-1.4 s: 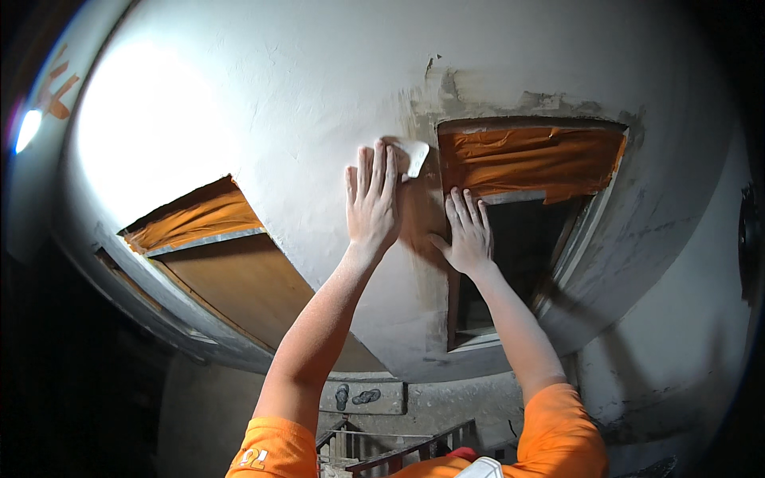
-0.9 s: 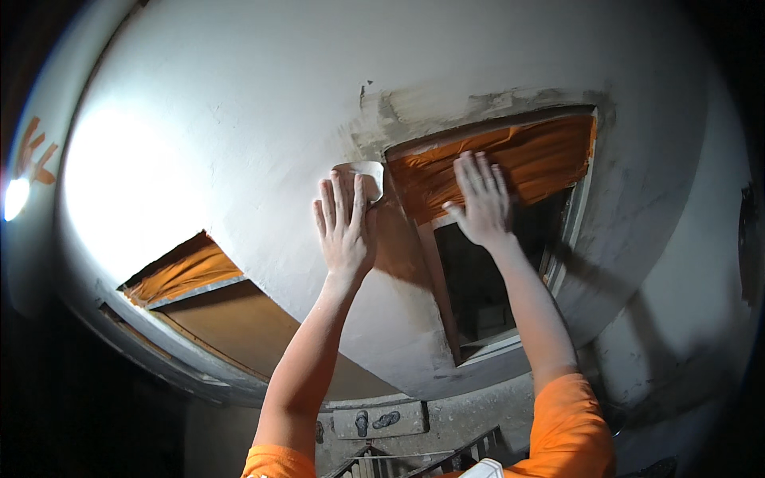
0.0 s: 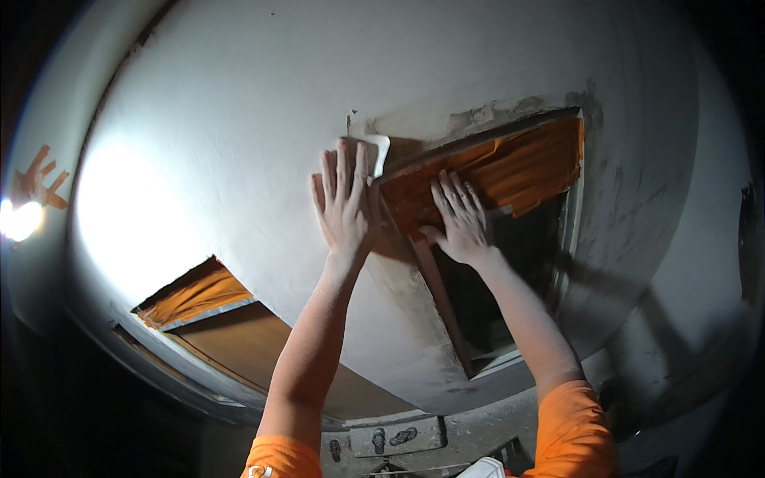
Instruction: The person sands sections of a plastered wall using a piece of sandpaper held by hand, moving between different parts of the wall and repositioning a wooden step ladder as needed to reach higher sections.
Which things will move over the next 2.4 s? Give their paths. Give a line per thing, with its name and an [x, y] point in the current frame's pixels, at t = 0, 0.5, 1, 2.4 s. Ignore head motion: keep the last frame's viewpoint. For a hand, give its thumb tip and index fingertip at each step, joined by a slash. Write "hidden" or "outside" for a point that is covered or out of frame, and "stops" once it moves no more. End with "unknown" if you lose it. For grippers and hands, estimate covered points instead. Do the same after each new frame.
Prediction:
white piece of sandpaper: [366, 154] [344, 125] [418, 116] [402, 146]
left hand: [366, 185]/[354, 149] [349, 157]/[341, 116] [407, 141]/[419, 106] [392, 170]/[400, 136]
right hand: [428, 222]/[441, 176] [454, 193]/[475, 154] [490, 165]/[510, 129] [536, 157]/[571, 137]

